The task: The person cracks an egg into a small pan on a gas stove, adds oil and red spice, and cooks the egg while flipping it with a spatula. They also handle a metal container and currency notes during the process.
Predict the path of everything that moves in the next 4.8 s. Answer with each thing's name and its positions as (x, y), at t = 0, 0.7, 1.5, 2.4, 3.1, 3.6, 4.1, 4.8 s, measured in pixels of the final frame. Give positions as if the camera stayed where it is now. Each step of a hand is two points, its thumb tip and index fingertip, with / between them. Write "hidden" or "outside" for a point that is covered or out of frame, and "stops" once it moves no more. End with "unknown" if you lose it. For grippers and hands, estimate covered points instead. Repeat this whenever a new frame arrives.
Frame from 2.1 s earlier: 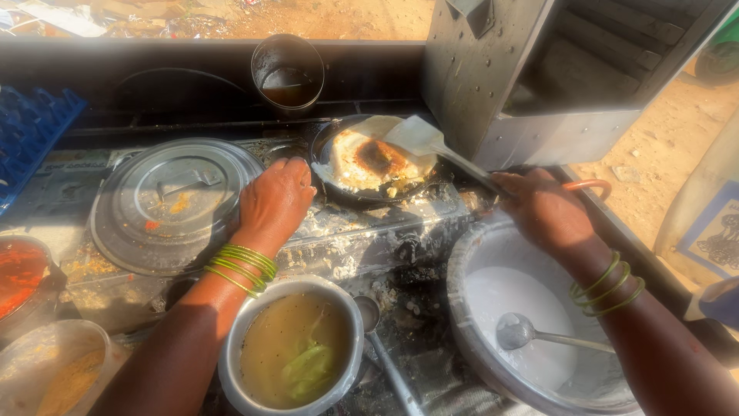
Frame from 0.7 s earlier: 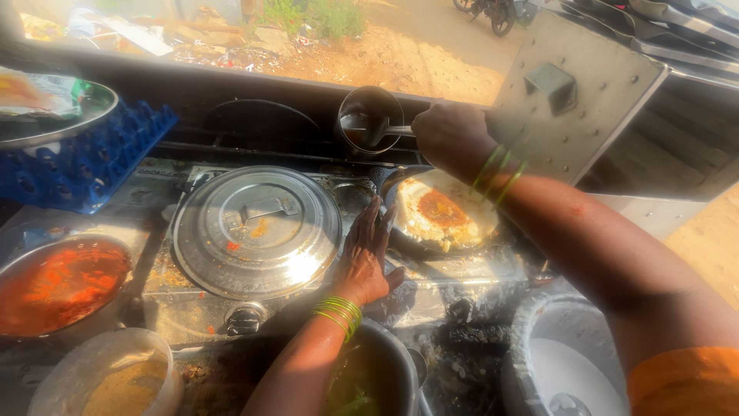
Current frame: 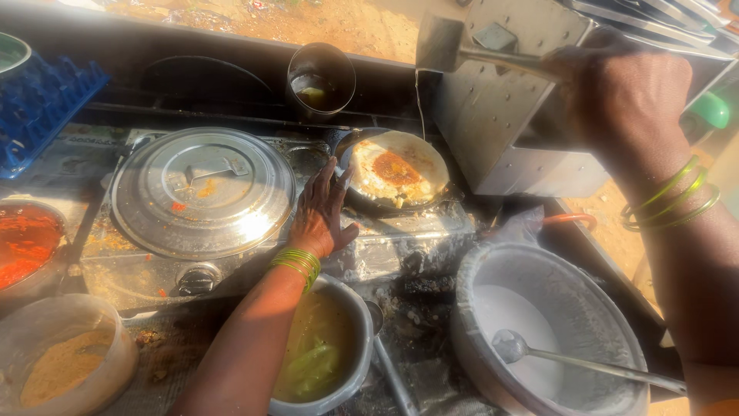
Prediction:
metal spatula: (485, 55) (420, 188) (451, 213) (440, 241) (518, 328) stops
dark soiled rag: (427, 283) (427, 283) (427, 283) (427, 283) (427, 283) (427, 283) (343, 262) (406, 295)
left hand: (354, 227)/(349, 166) (316, 276)/(322, 239) (310, 341)/(305, 319) (308, 334)/(306, 313) (294, 311)/(287, 295) (299, 332)/(305, 315) (294, 337)/(301, 298) (306, 337)/(301, 323)
right hand: (561, 92)/(555, 69) (446, 213)/(446, 194) (499, 242)/(478, 224) (491, 297)/(488, 281) (413, 342)/(409, 319) (299, 357)/(295, 345) (370, 238)/(359, 222) (319, 328)/(315, 324)

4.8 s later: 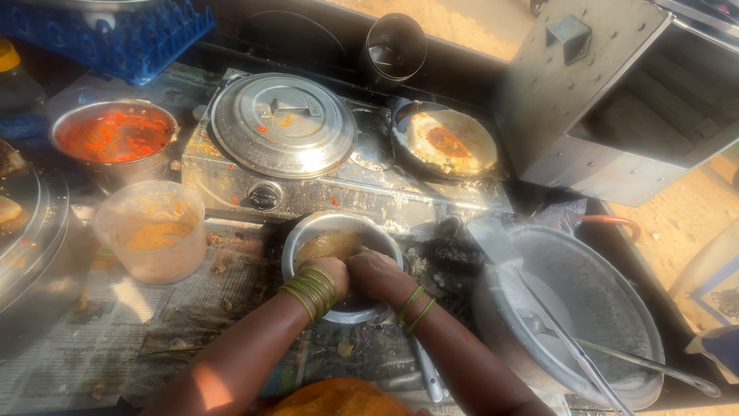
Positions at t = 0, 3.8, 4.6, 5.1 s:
purple currency note: hidden hidden (208, 350) (222, 360)
left hand: (337, 283)/(334, 271) (286, 272)/(280, 243) outside outside
right hand: (351, 276)/(347, 273) (617, 312)/(660, 271) (205, 340)/(203, 320) (220, 347)/(227, 325)

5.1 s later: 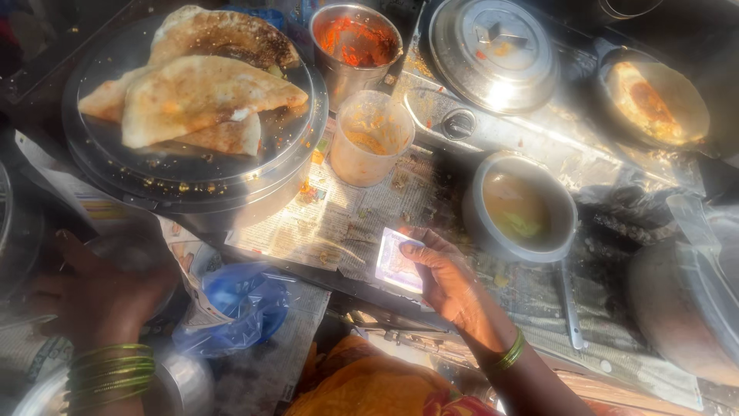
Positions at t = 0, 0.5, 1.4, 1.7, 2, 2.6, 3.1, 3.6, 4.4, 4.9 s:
steel cash container: (121, 277) (224, 262) (416, 232) (409, 211) (409, 211) (453, 260) (470, 275) (455, 240) (460, 236) (524, 271)
small round steel lid: (118, 268) (212, 244) (432, 187) (319, 215) (317, 228) stops
purple currency note: (401, 260) (411, 273) (454, 265) (470, 262) (508, 245) (441, 262) (432, 246) (424, 232) (424, 232) (439, 253)
blue-green currency note: hidden hidden hidden hidden hidden hidden hidden (455, 219) (422, 157) (500, 224)
right hand: (403, 249)/(401, 232) (417, 258)/(415, 241) (401, 275)/(430, 221) (475, 270)/(480, 238) (524, 253)/(524, 222) (463, 280)/(455, 264) (430, 253)/(429, 252) (468, 245)/(470, 239) (438, 279)/(428, 264) (418, 256)/(417, 248)

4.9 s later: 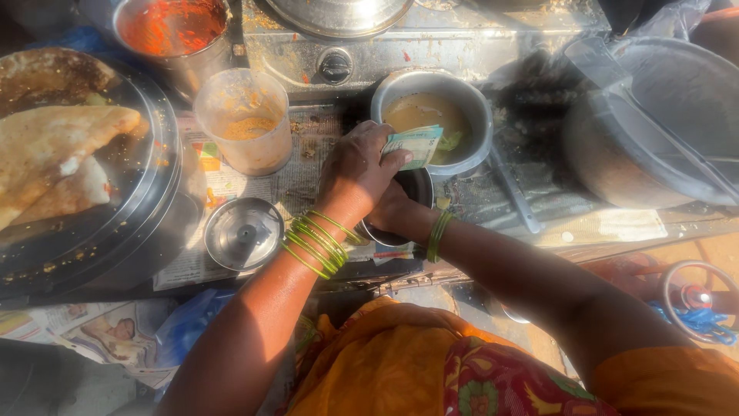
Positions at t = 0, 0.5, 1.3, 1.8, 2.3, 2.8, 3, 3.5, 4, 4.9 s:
purple currency note: (363, 203) (388, 214) (379, 172) (336, 174) (359, 166) stops
blue-green currency note: (413, 147) (435, 147) (404, 124) (340, 111) (340, 82) (263, 133) (269, 140) (328, 145) hidden hidden
few coins: hidden hidden hidden hidden (385, 133) (383, 148) (373, 158) hidden hidden hidden
left hand: (405, 154)/(389, 133) (420, 150)/(414, 138) (400, 122)/(392, 109) (341, 112)/(339, 105) (339, 88)/(338, 75) (264, 140)/(261, 125) (269, 144)/(267, 132) (336, 148)/(331, 138) outside (56, 286)/(12, 262)
right hand: (365, 209)/(363, 202) (350, 205)/(340, 193) (374, 197)/(374, 194) (373, 170)/(374, 173) (395, 113)/(374, 114) (392, 118)/(355, 130) (377, 145)/(353, 142) (349, 146)/(354, 150) (351, 171)/(347, 150) (239, 291)/(222, 217)

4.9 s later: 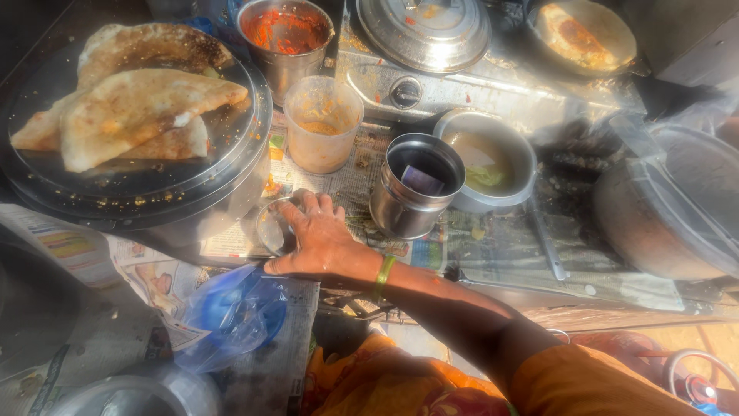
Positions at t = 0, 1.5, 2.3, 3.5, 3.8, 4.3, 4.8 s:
metal spatula: (670, 183) (670, 183) (700, 105) (665, 83) (649, 89) (673, 74) (683, 42)
egg dosa with red spice: (583, 35) (583, 35) (583, 35) (584, 35) (578, 34) (595, 34) (566, 31)
steel cash container: (416, 185) (312, 196) hidden hidden hidden hidden hidden
small round steel lid: (283, 225) (298, 162) hidden hidden hidden hidden hidden
left hand: (120, 231)/(87, 200) (378, 163)/(391, 76) (589, 58)/(590, 42) (556, 30)/(545, 20) (554, 28)/(538, 21) (573, 51)/(568, 44) (591, 37)/(584, 25)
right hand: (272, 279)/(271, 207) (361, 202)/(369, 146) outside (720, 97)/(700, 83) (703, 107)/(683, 93) (730, 85)/(705, 90) (738, 64)/(708, 60)

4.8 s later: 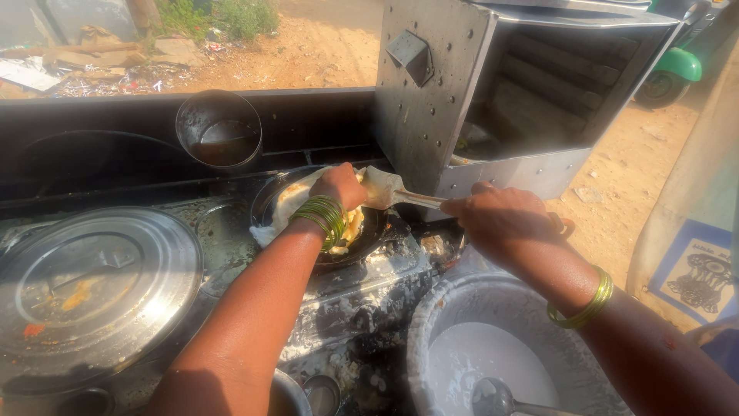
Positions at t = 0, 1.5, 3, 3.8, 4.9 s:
metal spatula: (416, 198) (389, 157) (361, 208) (334, 294) outside
egg dosa with red spice: (318, 206) (334, 108) (319, 211) stops
left hand: (359, 189)/(352, 176) (105, 307)/(83, 288) outside/(121, 397) outside outside
right hand: (468, 211)/(448, 204) (438, 180)/(415, 161) (445, 229)/(422, 203) (420, 300)/(411, 258) outside

